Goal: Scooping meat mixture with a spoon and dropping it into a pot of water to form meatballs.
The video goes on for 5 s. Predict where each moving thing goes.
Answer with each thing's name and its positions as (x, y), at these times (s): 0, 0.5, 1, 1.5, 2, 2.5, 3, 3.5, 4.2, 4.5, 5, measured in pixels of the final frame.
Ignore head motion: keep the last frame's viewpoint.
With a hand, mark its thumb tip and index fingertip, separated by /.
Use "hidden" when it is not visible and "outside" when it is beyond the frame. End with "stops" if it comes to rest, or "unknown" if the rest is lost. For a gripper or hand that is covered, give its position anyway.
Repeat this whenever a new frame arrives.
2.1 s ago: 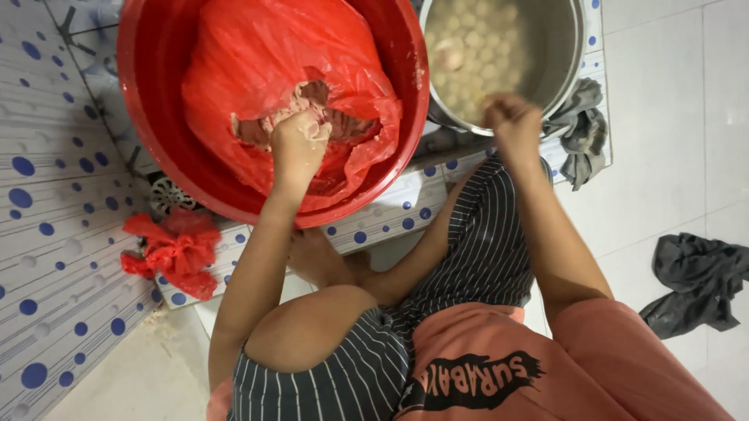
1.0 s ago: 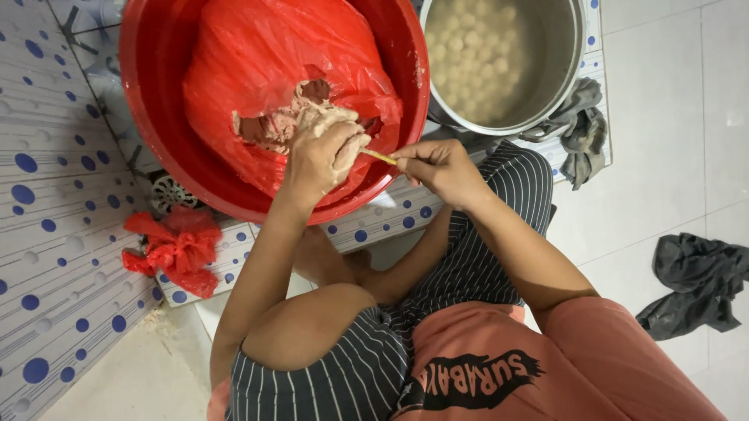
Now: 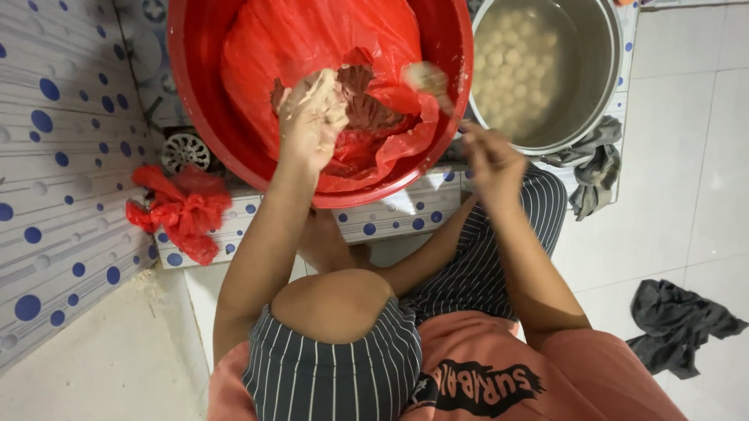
gold spoon: (442, 99) (547, 97) (548, 89) (546, 89) (537, 76) (399, 97) (395, 140) (572, 84) (588, 83) (539, 108) (537, 110)
handful of meat paste: (322, 99) (328, 93) (259, 90) (297, 84) (346, 101) (354, 110) (355, 121) (350, 123) (322, 113) hidden hidden
raw meatball: hidden hidden hidden hidden hidden (354, 103) (376, 122) (562, 67) hidden hidden hidden
left hand: (329, 72)/(322, 90) (349, 85)/(338, 83) (291, 101)/(274, 81) (334, 84)/(318, 72) (356, 86)/(362, 92) (390, 115)/(372, 108) (371, 129)/(363, 128) (358, 132)/(350, 128) (323, 119)/(331, 117) (311, 112)/(305, 118) (340, 136)/(303, 117)
right hand: (466, 139)/(464, 130) (545, 133)/(542, 126) (545, 127)/(542, 117) (544, 127)/(540, 118) (539, 124)/(538, 113) (441, 138)/(436, 122) (427, 164)/(420, 158) (585, 109)/(584, 106) (605, 111)/(592, 100) (554, 146)/(552, 137) (546, 148)/(547, 138)

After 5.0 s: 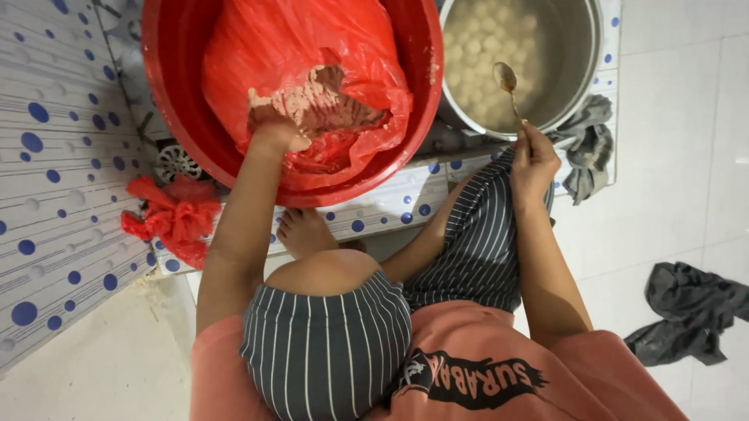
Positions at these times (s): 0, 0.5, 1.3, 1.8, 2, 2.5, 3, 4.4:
gold spoon: (511, 96) (505, 99) (509, 95) (505, 94) (504, 94) (504, 93) (505, 93) (392, 78)
handful of meat paste: hidden hidden (272, 105) (274, 109) (293, 113) (312, 115) (315, 111) (309, 101)
left hand: (318, 136)/(284, 121) (318, 148)/(299, 126) (266, 109)/(281, 126) (271, 82)/(268, 80) (314, 98)/(284, 84) (343, 106)/(332, 97) (317, 90)/(323, 105) (319, 85)/(326, 82)
right hand: (524, 134)/(523, 123) (519, 132)/(518, 124) (521, 134)/(520, 123) (519, 131)/(516, 121) (517, 129)/(517, 120) (517, 131)/(517, 121) (517, 129)/(518, 119) (428, 122)/(422, 108)

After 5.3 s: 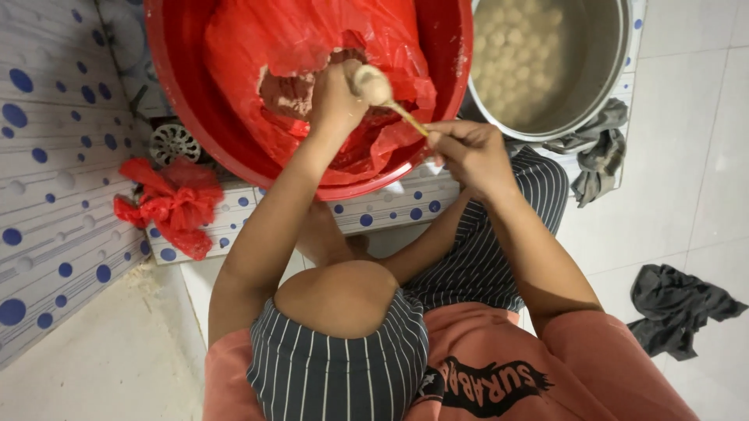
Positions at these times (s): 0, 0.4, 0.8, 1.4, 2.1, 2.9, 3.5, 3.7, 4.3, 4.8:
gold spoon: (396, 108) (532, 77) (576, 53) (544, 82) (518, 80) (517, 81) (516, 81) (516, 81) (476, 63) (428, 62)
raw meatball: (374, 88) (519, 63) hidden hidden hidden hidden hidden hidden hidden hidden
raw meatball: hidden hidden hidden hidden hidden hidden hidden (332, 72) (347, 76) (350, 77)
left hand: (368, 91)/(370, 85) (353, 87)/(345, 87) (294, 116)/(302, 132) (348, 82)/(333, 84) (365, 57)/(370, 73) (370, 88)/(369, 65) (376, 78)/(366, 60) (357, 92)/(338, 59) (393, 89)/(372, 67) (380, 66)/(374, 93)
right hand: (429, 135)/(420, 131) (546, 105)/(539, 110) (583, 100)/(579, 83) (548, 127)/(548, 116) (522, 123)/(521, 113) (520, 123)/(519, 114) (520, 124)/(519, 114) (520, 122)/(519, 113) (504, 112)/(494, 114) (469, 112)/(464, 97)

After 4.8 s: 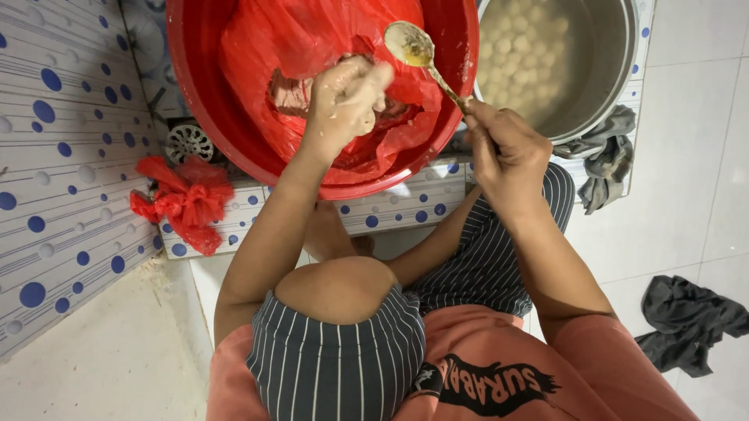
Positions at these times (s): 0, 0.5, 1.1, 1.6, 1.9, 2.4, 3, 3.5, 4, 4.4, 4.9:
gold spoon: (432, 70) (403, 81) (470, 100) (514, 77) (413, 130) (441, 123) (543, 89) (541, 84) (542, 83) (541, 83) (530, 78)
raw meatball: (357, 84) (359, 85) (452, 73) hidden hidden hidden hidden hidden hidden hidden hidden
left hand: (386, 73)/(380, 99) (401, 95)/(390, 90) (376, 96)/(361, 104) (387, 88)/(357, 97) (387, 79)/(381, 73) (384, 84)/(370, 77) (391, 88)/(386, 90) (357, 64)/(365, 85) (391, 89)/(368, 105) (403, 94)/(388, 71) (386, 79)/(386, 87)
right hand: (471, 118)/(466, 104) (451, 130)/(445, 113) (492, 131)/(485, 131) (529, 111)/(527, 102) (447, 158)/(436, 149) (474, 154)/(464, 145) (547, 129)/(543, 121) (544, 125)/(541, 116) (544, 124)/(541, 115) (544, 125)/(540, 116) (540, 121)/(536, 111)

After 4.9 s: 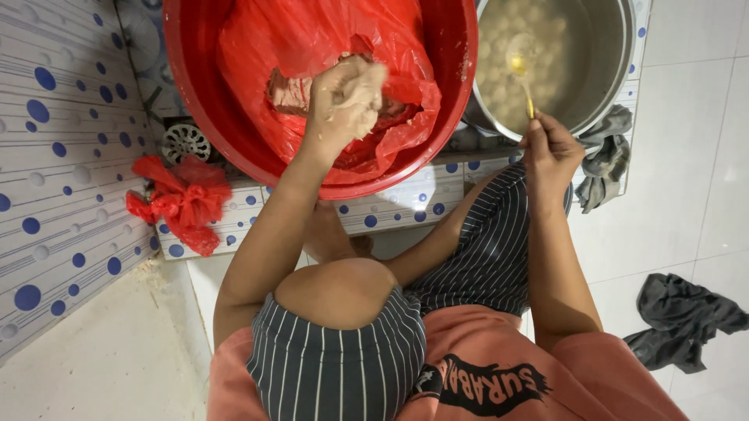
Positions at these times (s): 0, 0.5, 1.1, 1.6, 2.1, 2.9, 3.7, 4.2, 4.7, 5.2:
gold spoon: (524, 80) (410, 89) (429, 121) (526, 57) (399, 149) (519, 90) (520, 79) (520, 84) (424, 101) (381, 118)
handful of meat paste: (363, 96) (364, 112) (362, 106) (358, 104) (362, 105) (338, 97) (353, 104) (345, 105) (352, 103) (353, 120)
raw meatball: (360, 87) (359, 89) (414, 98) hidden hidden hidden hidden hidden hidden hidden
left hand: (382, 80)/(382, 89) (400, 100)/(388, 98) (376, 107)/(369, 105) (380, 95)/(363, 103) (388, 94)/(364, 88) (382, 102)/(362, 89) (362, 89)/(366, 103) (380, 103)/(363, 109) (393, 115)/(377, 90) (375, 114)/(373, 111)
right hand: (534, 122)/(530, 112) (452, 134)/(446, 120) (463, 153)/(454, 144) (534, 96)/(536, 88) (427, 166)/(416, 160) (524, 133)/(522, 122) (523, 122)/(521, 112) (525, 128)/(521, 120) (461, 143)/(458, 126) (419, 154)/(412, 139)

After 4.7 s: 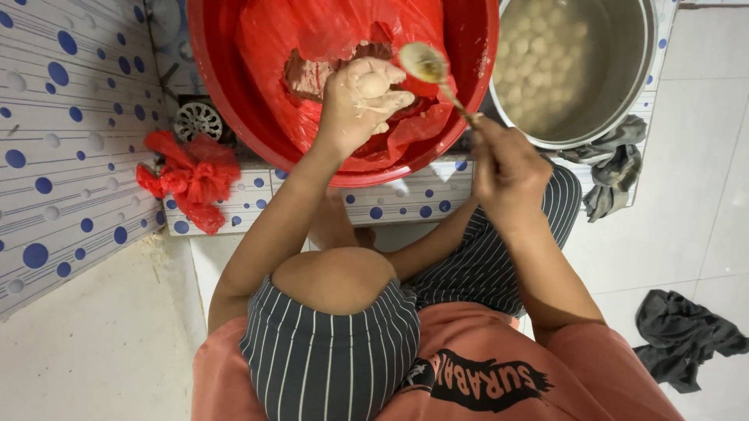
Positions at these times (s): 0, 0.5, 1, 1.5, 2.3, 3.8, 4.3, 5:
gold spoon: (445, 89) (399, 105) (526, 92) (538, 72) (444, 154) (503, 186) (477, 154) (496, 97)
handful of meat paste: (371, 88) (370, 107) (366, 97) (371, 93) (346, 87) (404, 133) (420, 19) (382, 52)
raw meatball: (371, 85) (372, 90) (513, 67) hidden hidden hidden hidden hidden
left hand: (411, 103)/(397, 77) (392, 102)/(390, 99) (382, 96)/(368, 104) (396, 90)/(377, 97) (358, 64)/(347, 61) (488, 73)/(433, 31) outside/(423, 57) (394, 52)/(386, 37)
right hand: (478, 134)/(477, 117) (434, 144)/(428, 128) (539, 122)/(537, 119) (552, 110)/(549, 102) (484, 180)/(474, 174) (520, 219)/(511, 206) (496, 188)/(488, 177) (516, 139)/(514, 129)

